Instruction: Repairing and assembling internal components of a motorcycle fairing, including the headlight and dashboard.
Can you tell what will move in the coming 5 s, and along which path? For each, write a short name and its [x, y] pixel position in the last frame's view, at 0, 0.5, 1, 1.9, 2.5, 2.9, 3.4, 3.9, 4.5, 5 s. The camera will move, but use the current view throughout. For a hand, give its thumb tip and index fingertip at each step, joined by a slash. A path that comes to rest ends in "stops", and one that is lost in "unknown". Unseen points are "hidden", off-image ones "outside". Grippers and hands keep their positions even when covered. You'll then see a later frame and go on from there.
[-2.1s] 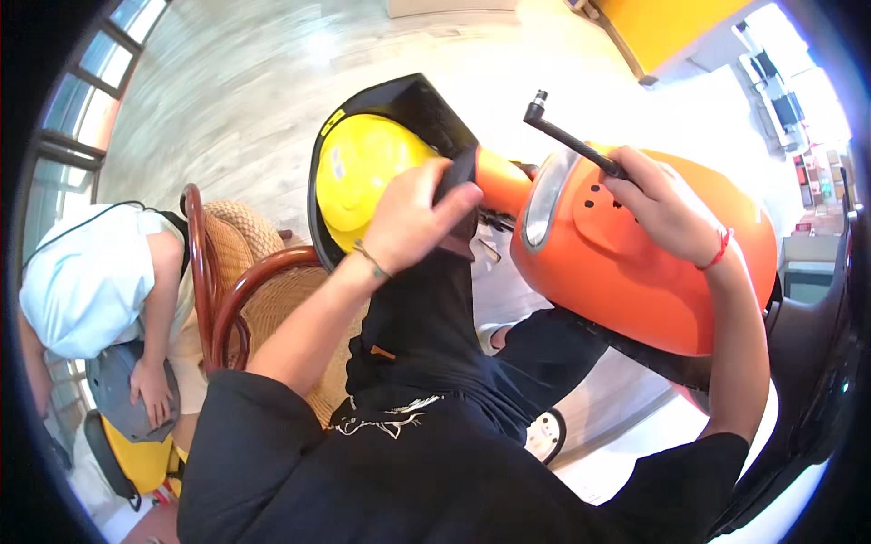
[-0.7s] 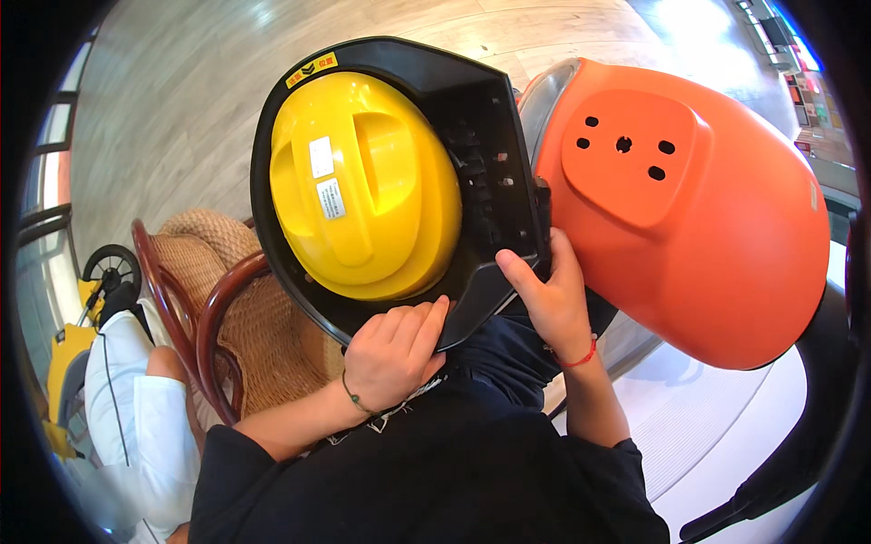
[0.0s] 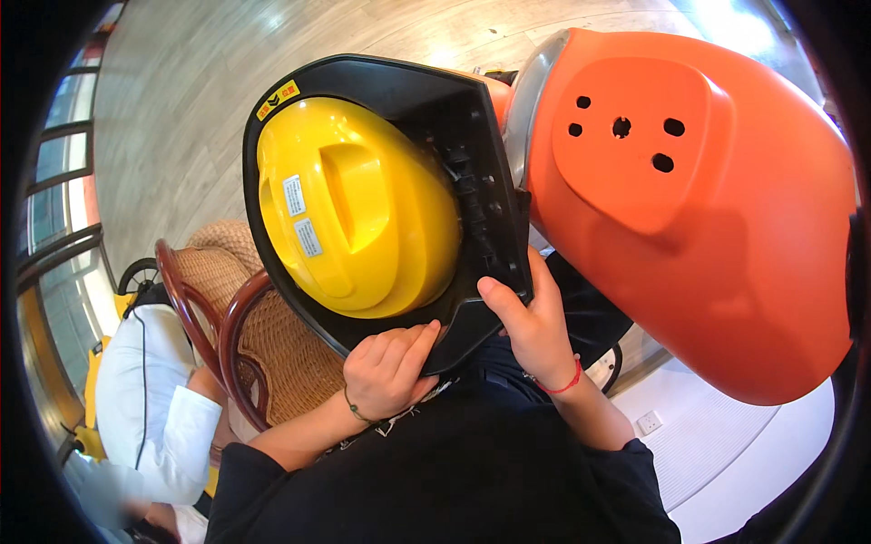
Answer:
black storage bin with yellow helmet: [381, 211] [384, 200] [296, 220] [311, 107] [330, 126] [331, 162] stops
black L-shaped socket wrench: hidden hidden hidden [527, 292] [525, 283] [534, 305] [553, 310] [665, 351] [583, 298] [519, 274]
orange front fairing with headlight: [674, 190] [674, 190] [674, 190] [674, 190] [674, 190] [674, 190] [674, 190] [692, 221] [634, 406] [516, 255]
left hand: [435, 368]/[434, 321] [290, 300]/[259, 262] [182, 223]/[179, 209] [283, 100]/[279, 98] [284, 133]/[276, 136] [288, 176]/[285, 183] outside [833, 280]/[850, 271] [659, 461]/[526, 444] [547, 133]/[557, 128]
right hand: [481, 283]/[488, 248] [480, 267]/[481, 250] [437, 232]/[433, 239] [511, 316]/[510, 309] [512, 303]/[511, 300] [519, 312]/[519, 310] [537, 313]/[539, 327] [651, 344]/[658, 320] [574, 300]/[559, 287] [496, 279]/[491, 277]

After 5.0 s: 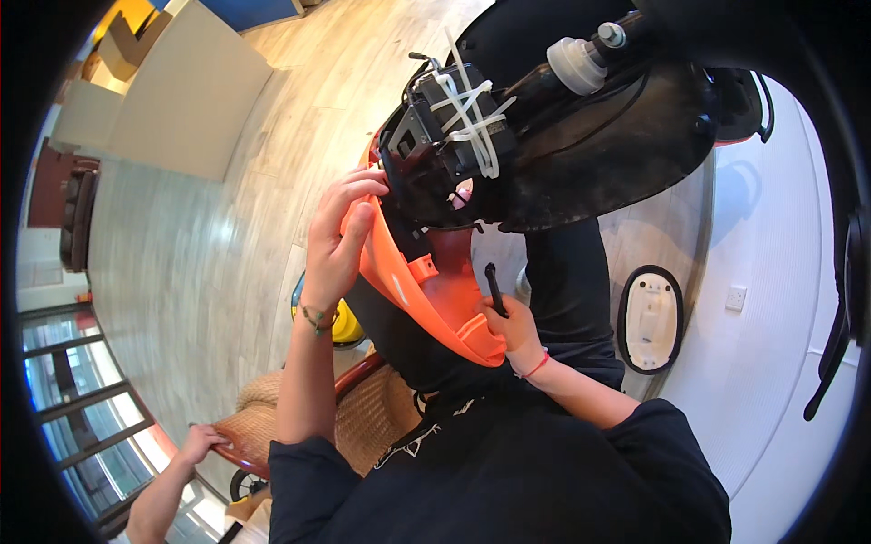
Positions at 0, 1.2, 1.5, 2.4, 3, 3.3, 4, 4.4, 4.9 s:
black L-shaped socket wrench: [495, 292] [485, 274] [470, 232] [469, 255] [536, 364] [540, 365] [527, 427] [505, 452] [507, 478]
orange front fairing with headlight: [425, 279] [306, 342] [301, 352] [302, 368] [329, 422] [363, 389] [374, 386] [413, 397] [477, 415]
left hand: [371, 203]/[382, 192] [113, 229]/[127, 308] [130, 278]/[140, 336] [156, 346]/[165, 388] [200, 322]/[209, 354] [253, 231]/[260, 263] [326, 138]/[335, 162] [440, 139]/[459, 169] [545, 209]/[558, 246]
right hand: [479, 309]/[479, 311] [475, 309]/[471, 306] [463, 250]/[460, 251] [459, 279]/[466, 277] [526, 387]/[524, 367] [538, 383]/[540, 362] [523, 448]/[536, 419] [517, 459]/[529, 432] [513, 475]/[532, 454]

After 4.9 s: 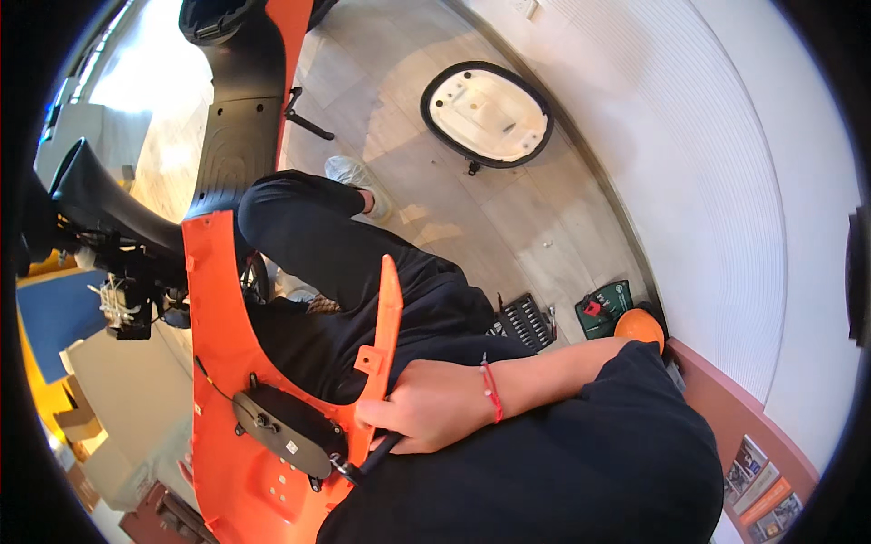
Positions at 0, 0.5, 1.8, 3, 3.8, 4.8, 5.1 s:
black L-shaped socket wrench: [373, 458] [396, 301] hidden hidden [189, 319] [280, 309] [296, 320]
orange front fairing with headlight: [272, 449] [273, 366] [285, 370] [288, 361] [313, 350] [276, 355] [276, 355]
short metal tool bit: hidden hidden hidden hidden hidden [307, 284] [312, 301]
left hand: [232, 240]/[256, 249] [164, 348]/[185, 339] [232, 440]/[227, 406] [241, 425]/[228, 396] [254, 437]/[236, 414] [284, 329]/[284, 311] [312, 332]/[298, 326]
right hand: [387, 447]/[380, 420] [398, 311]/[390, 283] unknown

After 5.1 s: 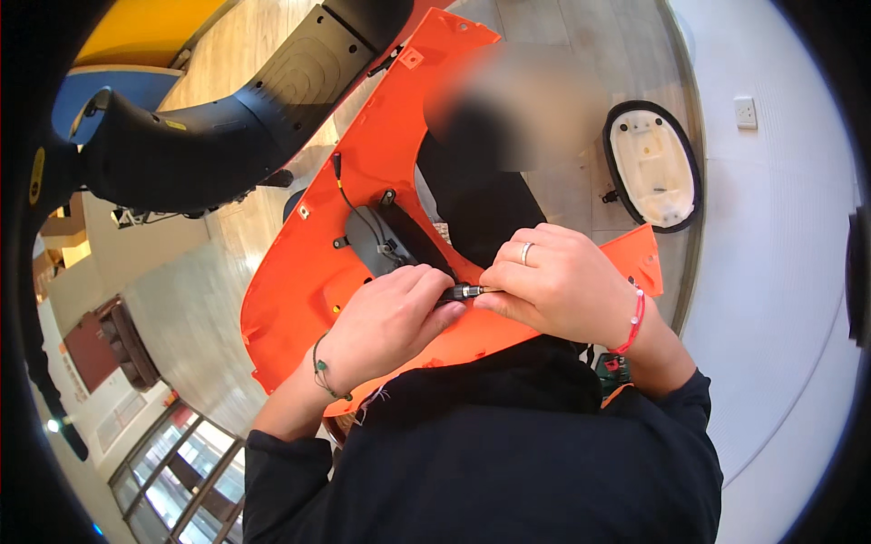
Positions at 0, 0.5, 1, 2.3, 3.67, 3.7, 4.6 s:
black L-shaped socket wrench: [449, 294] [377, 305] [379, 337] [416, 338] [428, 334] [426, 334] [428, 342]
short metal tool bit: [487, 290] [803, 195] hidden hidden hidden hidden hidden
long metal screwdriver bit: hidden hidden hidden [653, 159] [433, 307] [432, 306] [450, 319]
left hand: [457, 311]/[440, 295] [383, 318]/[369, 315] [396, 338]/[388, 344] [431, 334]/[426, 348] [426, 343]/[434, 333] [425, 343]/[432, 333] [432, 351]/[433, 338]
right hand: [487, 300]/[503, 289] [783, 206]/[756, 192] [635, 201]/[633, 199] [653, 165]/[650, 165] [438, 316]/[425, 297] [437, 319]/[424, 300] [451, 330]/[442, 319]

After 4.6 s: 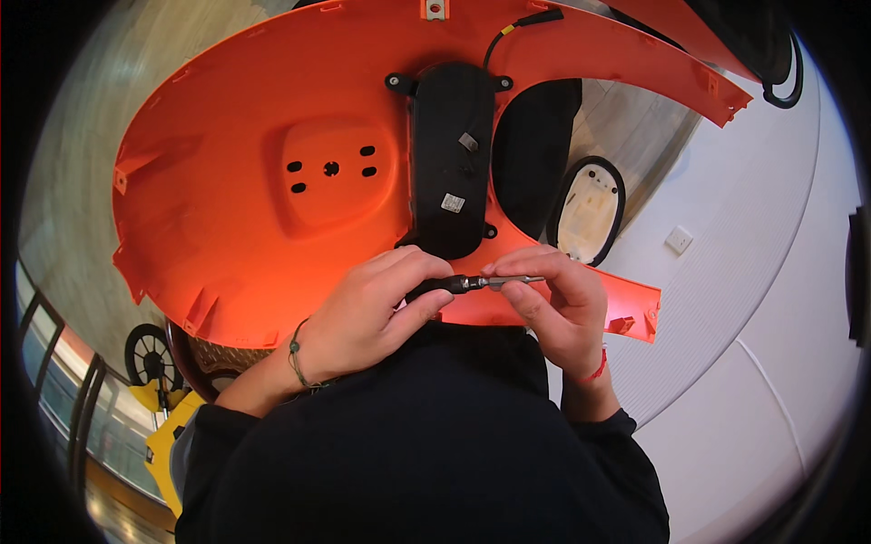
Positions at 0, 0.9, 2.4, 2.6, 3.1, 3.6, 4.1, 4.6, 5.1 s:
black L-shaped socket wrench: [438, 286] [454, 294] [456, 237] [499, 231] [492, 76] [447, 55] [433, 59] [416, 66] [398, 63]
orange front fairing with headlight: [361, 170] [361, 170] [361, 170] [361, 170] [362, 166] [361, 165] [359, 167] [344, 177] [355, 168]
long metal screwdriver bit: [514, 279] [519, 293] [459, 134] [422, 161] [406, 87] [384, 80] [378, 83] [369, 88] hidden
left hand: [444, 301]/[446, 283] [450, 307]/[454, 287] [460, 231]/[464, 203] [469, 234]/[471, 213] [478, 277]/[476, 228] [482, 278]/[477, 229] [483, 279]/[477, 232] [475, 320]/[466, 258] [401, 269]/[389, 240]
right hand: [504, 291]/[502, 273] [508, 304]/[510, 289] [440, 305]/[472, 224] [521, 273]/[522, 228] [537, 78]/[533, 65] [477, 42]/[481, 39] [458, 37]/[476, 47] [437, 62]/[444, 63] [450, 34]/[406, 40]

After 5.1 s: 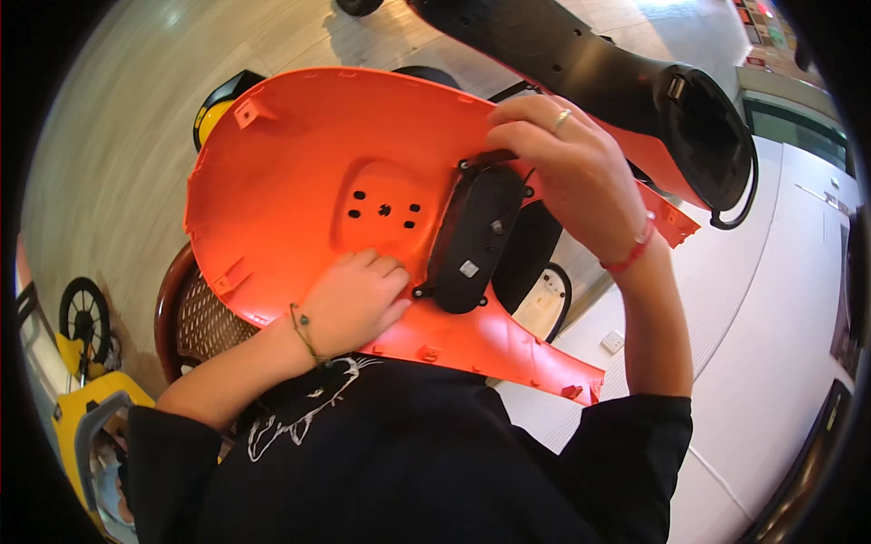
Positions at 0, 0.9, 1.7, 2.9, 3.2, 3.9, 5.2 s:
black L-shaped socket wrench: [497, 156] [483, 126] hidden [505, 151] [508, 147] [510, 148] [507, 136]
orange front fairing with headlight: [401, 215] [439, 241] stops
left hand: [402, 311]/[396, 284] [458, 167]/[460, 150] [457, 169]/[458, 151] [458, 172]/[458, 153] [458, 174]/[458, 155] [465, 173]/[460, 153] [483, 155]/[477, 135]
right hand: [532, 152]/[512, 146] [492, 137]/[501, 98] [542, 174]/[546, 146] [561, 191]/[557, 161] [554, 203]/[554, 179] [569, 197]/[564, 157] [544, 187]/[544, 164]

